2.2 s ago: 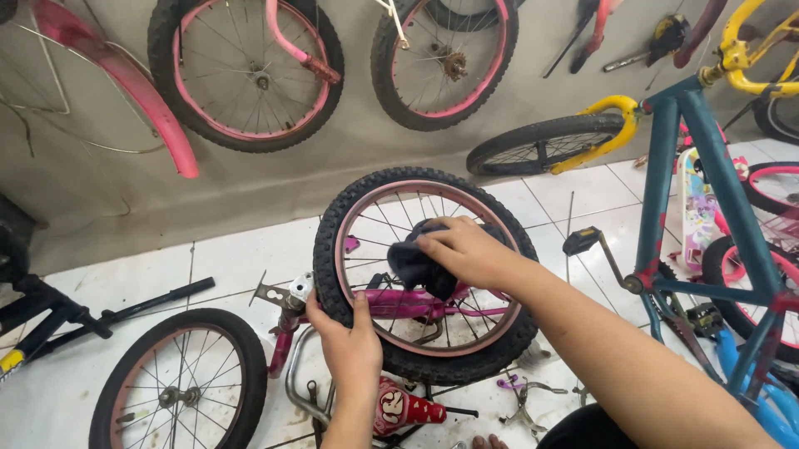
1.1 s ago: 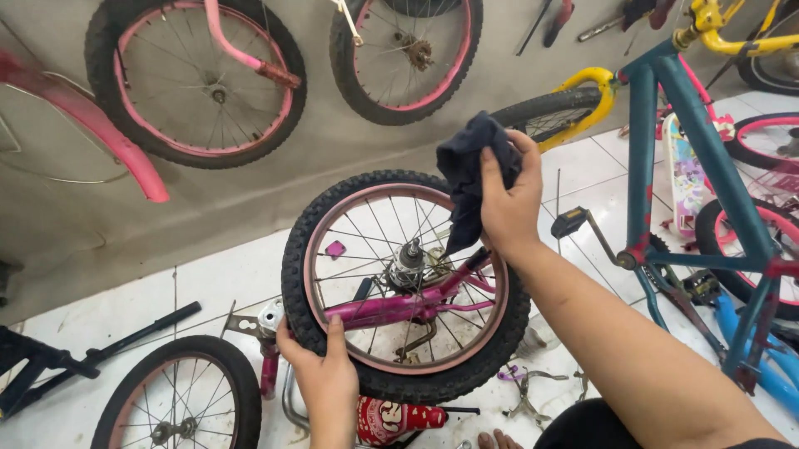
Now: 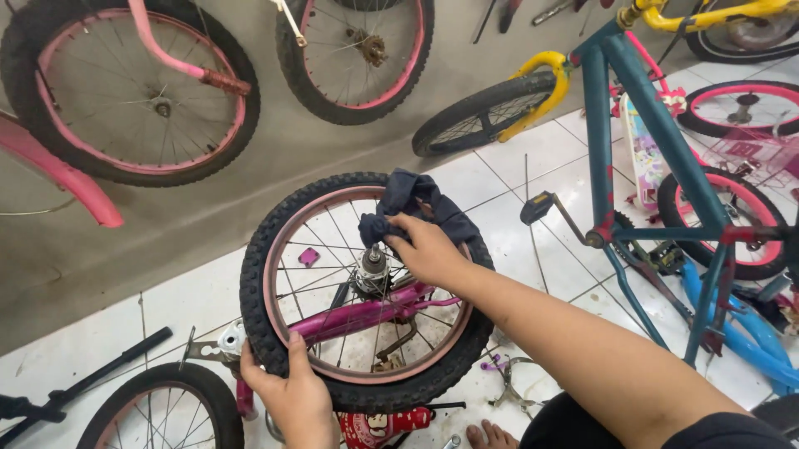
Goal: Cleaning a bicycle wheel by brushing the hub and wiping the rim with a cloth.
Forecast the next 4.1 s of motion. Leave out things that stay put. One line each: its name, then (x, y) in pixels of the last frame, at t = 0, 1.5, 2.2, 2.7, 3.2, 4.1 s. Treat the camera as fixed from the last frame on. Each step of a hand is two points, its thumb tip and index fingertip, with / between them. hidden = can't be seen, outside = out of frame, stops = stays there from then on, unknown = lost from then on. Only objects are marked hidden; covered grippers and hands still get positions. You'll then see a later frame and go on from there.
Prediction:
dark navy cloth: (415, 207) (334, 225) (334, 212) (351, 229) (362, 234) (333, 246)
pink-rimmed bicycle wheel with knobby black tire: (370, 289) (375, 299) (382, 296) (386, 292) stops
left hand: (291, 339)/(250, 344) (309, 340)/(269, 338) (319, 332)/(277, 334) (320, 336)/(282, 339) (319, 337)/(278, 336) (319, 341)/(272, 335)
right hand: (392, 241)/(385, 228) (342, 221)/(337, 202) (342, 219)/(356, 216) (348, 260)/(326, 233) (355, 254)/(343, 240) (318, 295)/(316, 266)

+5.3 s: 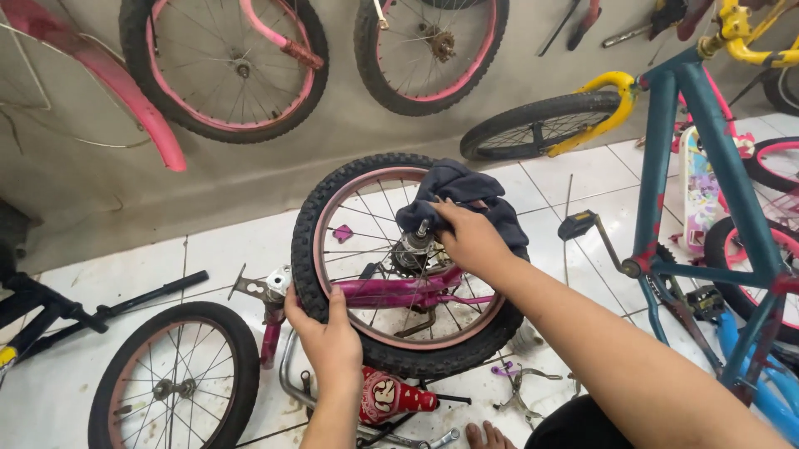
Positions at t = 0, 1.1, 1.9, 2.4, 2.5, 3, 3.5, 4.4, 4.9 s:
dark navy cloth: (464, 197) (469, 227) (477, 220) (484, 174) (455, 201) (483, 206) (456, 192) (438, 201) (406, 201)
left hand: (334, 295)/(293, 286) (331, 295)/(293, 290) (332, 294)/(290, 289) (336, 292)/(291, 287) (338, 297)/(293, 292) (343, 295)/(298, 290) (344, 306)/(299, 300) stops
right hand: (446, 234)/(428, 206) (439, 245)/(435, 228) (461, 266)/(449, 239) (497, 162)/(496, 149) (459, 197)/(459, 171) (421, 209)/(424, 208) (426, 185)/(427, 171) (419, 205)/(408, 208) (402, 211)/(385, 197)

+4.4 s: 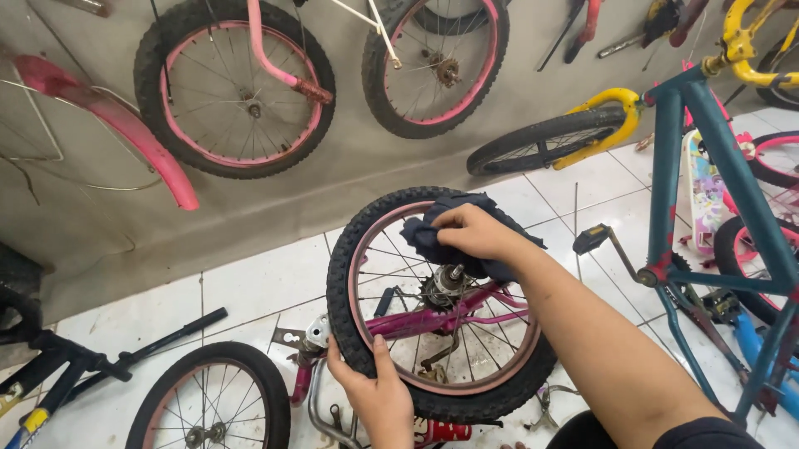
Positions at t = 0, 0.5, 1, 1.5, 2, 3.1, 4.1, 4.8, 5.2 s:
dark navy cloth: (464, 232) (430, 233) (473, 217) (483, 233) (421, 316) (385, 350) (380, 351) stops
pink-rimmed bicycle wheel with knobby black tire: (441, 302) (440, 304) (449, 303) (456, 308) (461, 306) (457, 303) (455, 301) stops
left hand: (377, 343)/(332, 339) (377, 345)/(331, 343) (387, 339)/(338, 333) (405, 338)/(341, 333) (422, 320)/(362, 286) (451, 332)/(441, 307) (447, 321)/(439, 306) (456, 311)/(440, 285) (444, 315)/(437, 289)
right hand: (445, 237)/(433, 239) (428, 243)/(408, 230) (498, 198)/(474, 199) (513, 230)/(484, 203) (422, 277)/(397, 287) (470, 274)/(453, 262) (492, 326)/(467, 301) (485, 287)/(482, 276) (483, 285)/(481, 284)

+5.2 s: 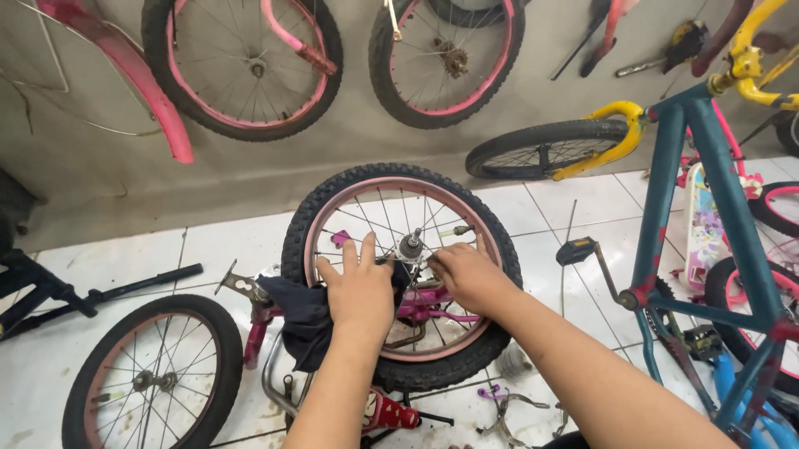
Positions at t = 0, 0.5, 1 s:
left hand: (389, 288)/(388, 264) (384, 287)/(391, 284) (391, 284)/(382, 252)

